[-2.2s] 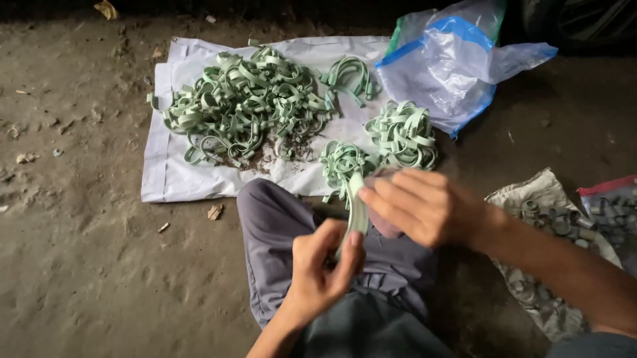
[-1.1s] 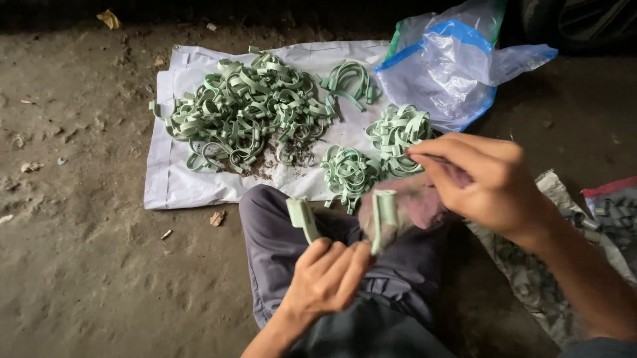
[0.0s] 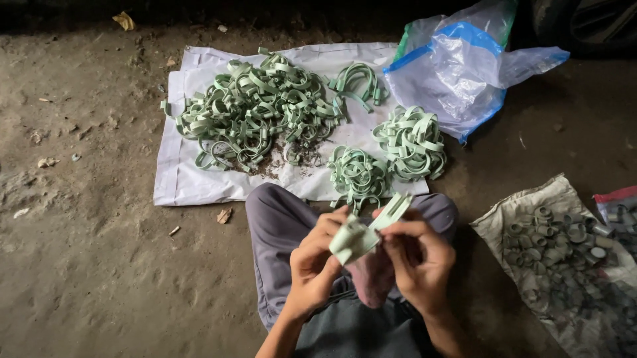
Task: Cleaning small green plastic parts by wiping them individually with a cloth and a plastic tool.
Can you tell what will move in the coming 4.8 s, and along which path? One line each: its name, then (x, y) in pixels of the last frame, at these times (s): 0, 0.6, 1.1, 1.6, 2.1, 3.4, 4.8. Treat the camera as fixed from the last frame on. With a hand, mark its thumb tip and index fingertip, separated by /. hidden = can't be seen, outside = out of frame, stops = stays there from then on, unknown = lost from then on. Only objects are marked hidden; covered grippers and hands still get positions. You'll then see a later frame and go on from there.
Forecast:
green U-shaped plastic clamp: (366, 233) (361, 215) (353, 192) (358, 194) (370, 195) (372, 190) (368, 202)
pink wiping cloth: (373, 274) (402, 224) (373, 214) (368, 253) (383, 238) (380, 220) (406, 205)
left hand: (341, 258)/(354, 248) (336, 235)/(355, 238) (339, 235)/(345, 232) (340, 235)/(350, 229) (348, 242)/(357, 231) (356, 230)/(358, 233) (346, 235)/(357, 245)
right hand: (386, 238)/(384, 232) (381, 221)/(393, 226) (376, 199)/(382, 174) (351, 228)/(346, 226) (366, 214)/(359, 208) (375, 208)/(371, 207) (381, 188)/(384, 186)

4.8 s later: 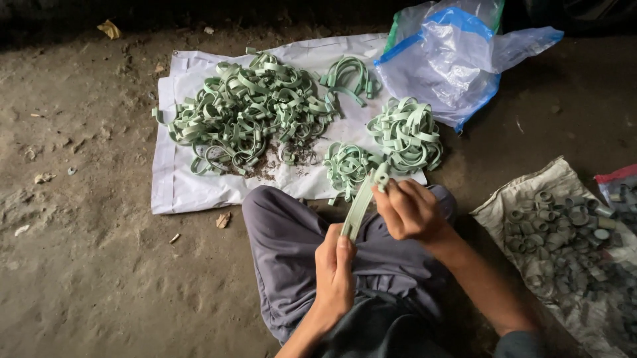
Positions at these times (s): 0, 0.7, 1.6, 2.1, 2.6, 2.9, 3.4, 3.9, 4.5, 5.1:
green U-shaped plastic clamp: (362, 202) (365, 214) (342, 220) (348, 227) (350, 213) (357, 219) (356, 226) (354, 235) (361, 245) (357, 237)
pink wiping cloth: (400, 204) (359, 257) (429, 213) (363, 274) (364, 262) (391, 258) (382, 251) (403, 256) (403, 247) (405, 273)
left hand: (340, 237)/(354, 246) (360, 257)/(353, 227) (328, 242)/(339, 258) (326, 225)/(338, 214) (346, 241)/(347, 243) (349, 248)/(358, 250) (346, 258)/(352, 267) (330, 269)/(343, 275) (339, 285)/(356, 284) (348, 268)/(351, 264)
right hand: (374, 187)/(376, 185) (366, 202)/(366, 199) (453, 181)/(451, 182) (370, 232)/(369, 228) (368, 231)/(363, 230) (372, 244)/(372, 236) (394, 228)/(400, 218) (392, 229)/(396, 223) (395, 217)/(394, 215) (374, 255)/(373, 248)

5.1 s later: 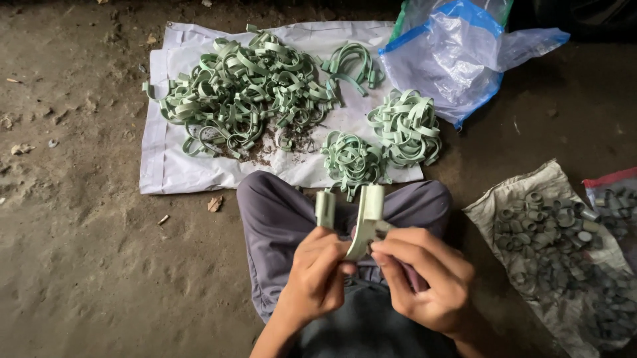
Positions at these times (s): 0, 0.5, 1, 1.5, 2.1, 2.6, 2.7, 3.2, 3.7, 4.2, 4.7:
green U-shaped plastic clamp: (360, 231) (331, 227) (316, 218) (319, 224) (350, 232) (353, 231) (354, 233) (332, 214) (311, 209) (327, 218) (346, 224)
pink wiping cloth: (410, 271) (391, 241) (371, 220) (382, 213) (389, 247) (380, 241) (385, 238) (380, 232) (368, 245) (374, 220) (384, 231)
left hand: (351, 263)/(352, 258) (343, 252)/(345, 233) (327, 234)/(325, 225) (332, 246)/(329, 237) (349, 262)/(355, 246) (344, 257)/(352, 258) (348, 261)/(355, 259) (351, 235)/(350, 222) (327, 231)/(329, 217) (346, 238)/(343, 229) (346, 252)/(347, 247)
right hand: (380, 251)/(378, 244) (375, 216)/(378, 204) (380, 228)/(375, 223) (375, 224)/(366, 215) (385, 223)/(379, 214) (379, 224)/(370, 218) (386, 205)/(373, 201) (371, 208)/(369, 199) (382, 220)/(379, 213) (380, 180)/(369, 175) (393, 217)/(392, 210)

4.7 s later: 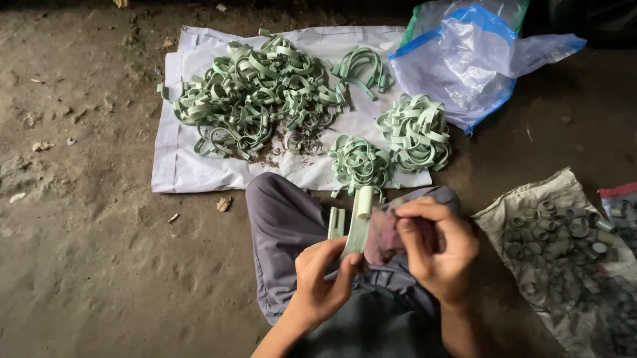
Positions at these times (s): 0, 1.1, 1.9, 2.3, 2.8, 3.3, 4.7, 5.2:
green U-shaped plastic clamp: (356, 227) (339, 213) (321, 203) (338, 197) (326, 278) (332, 253) (345, 205) (355, 215)
pink wiping cloth: (394, 235) (377, 259) (370, 246) (389, 232) (392, 221) (387, 232) (401, 245) (391, 243)
left hand: (356, 254)/(357, 249) (372, 289)/(343, 235) (330, 225)/(324, 225) (321, 212)/(328, 218) (336, 229)/(311, 261) (360, 220)/(324, 246) (327, 234)/(343, 234) (333, 238)/(351, 235)
right hand: (403, 221)/(403, 214) (392, 252)/(389, 243) (385, 235)/(381, 231) (382, 229)/(385, 219) (410, 242)/(429, 223) (372, 233)/(402, 213) (416, 240)/(434, 226) (378, 222)/(384, 213)

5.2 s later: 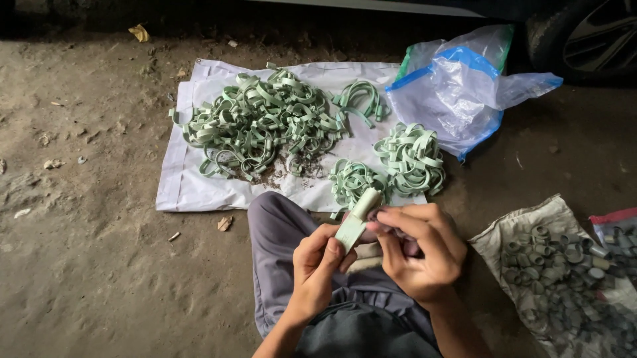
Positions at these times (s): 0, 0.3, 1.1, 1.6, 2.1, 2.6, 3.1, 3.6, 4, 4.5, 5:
green U-shaped plastic clamp: (355, 222) (356, 220) (362, 206) (353, 209) (352, 219) (329, 185) (329, 190) (332, 207) (358, 223) (357, 201) (372, 210)
pink wiping cloth: (388, 242) (384, 239) (384, 240) (377, 249) (373, 247) (374, 243) (363, 228) (356, 246) (377, 210) (377, 227) (386, 235)
left hand: (335, 242)/(352, 241) (339, 243)/(346, 247) (355, 238)/(364, 217) (352, 235)/(359, 229) (344, 247)/(352, 243) (341, 213)/(339, 189) (341, 218)/(337, 197) (337, 227)/(333, 200) (302, 224)/(280, 180) (324, 209)/(326, 198) (343, 226)/(354, 226)
right hand: (376, 223)/(382, 215) (373, 221)/(373, 216) (375, 222)/(378, 209) (377, 228)/(372, 216) (370, 210)/(366, 203) (375, 224)/(380, 213) (351, 218)/(339, 215) (366, 238)/(363, 234) (373, 243)/(376, 244) (387, 229)/(380, 226) (359, 225)/(349, 216)

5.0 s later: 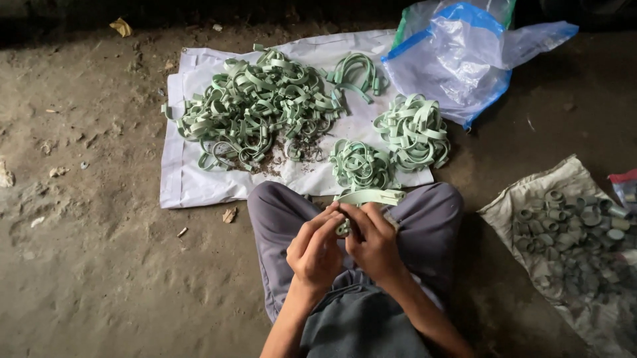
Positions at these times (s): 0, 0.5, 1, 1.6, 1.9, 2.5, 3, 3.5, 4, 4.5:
green U-shaped plastic clamp: (362, 201) (363, 200) (349, 205) (358, 209) (339, 222) (343, 226) (364, 260) (357, 258) (351, 222) (348, 214)
pink wiping cloth: (383, 223) (384, 224) (361, 241) (372, 234) (390, 221) (370, 217) (369, 236) (370, 234) (401, 236) (373, 234)
left hand: (332, 221)/(345, 219) (348, 220)/(353, 215) (344, 230)/(346, 224) (338, 246)/(345, 219) (306, 207)/(307, 215) (289, 206)/(312, 212) (292, 235)/(290, 231) (316, 264)/(283, 225) (341, 244)/(332, 234) (358, 246)/(351, 227)
right hand: (354, 213)/(342, 206) (345, 225)/(342, 214) (362, 213)/(352, 202) (382, 199)/(381, 189) (389, 211)/(390, 194) (369, 226)/(364, 217) (401, 240)/(398, 239) (396, 261)/(391, 240) (424, 239)/(440, 230) (382, 222)/(366, 212)

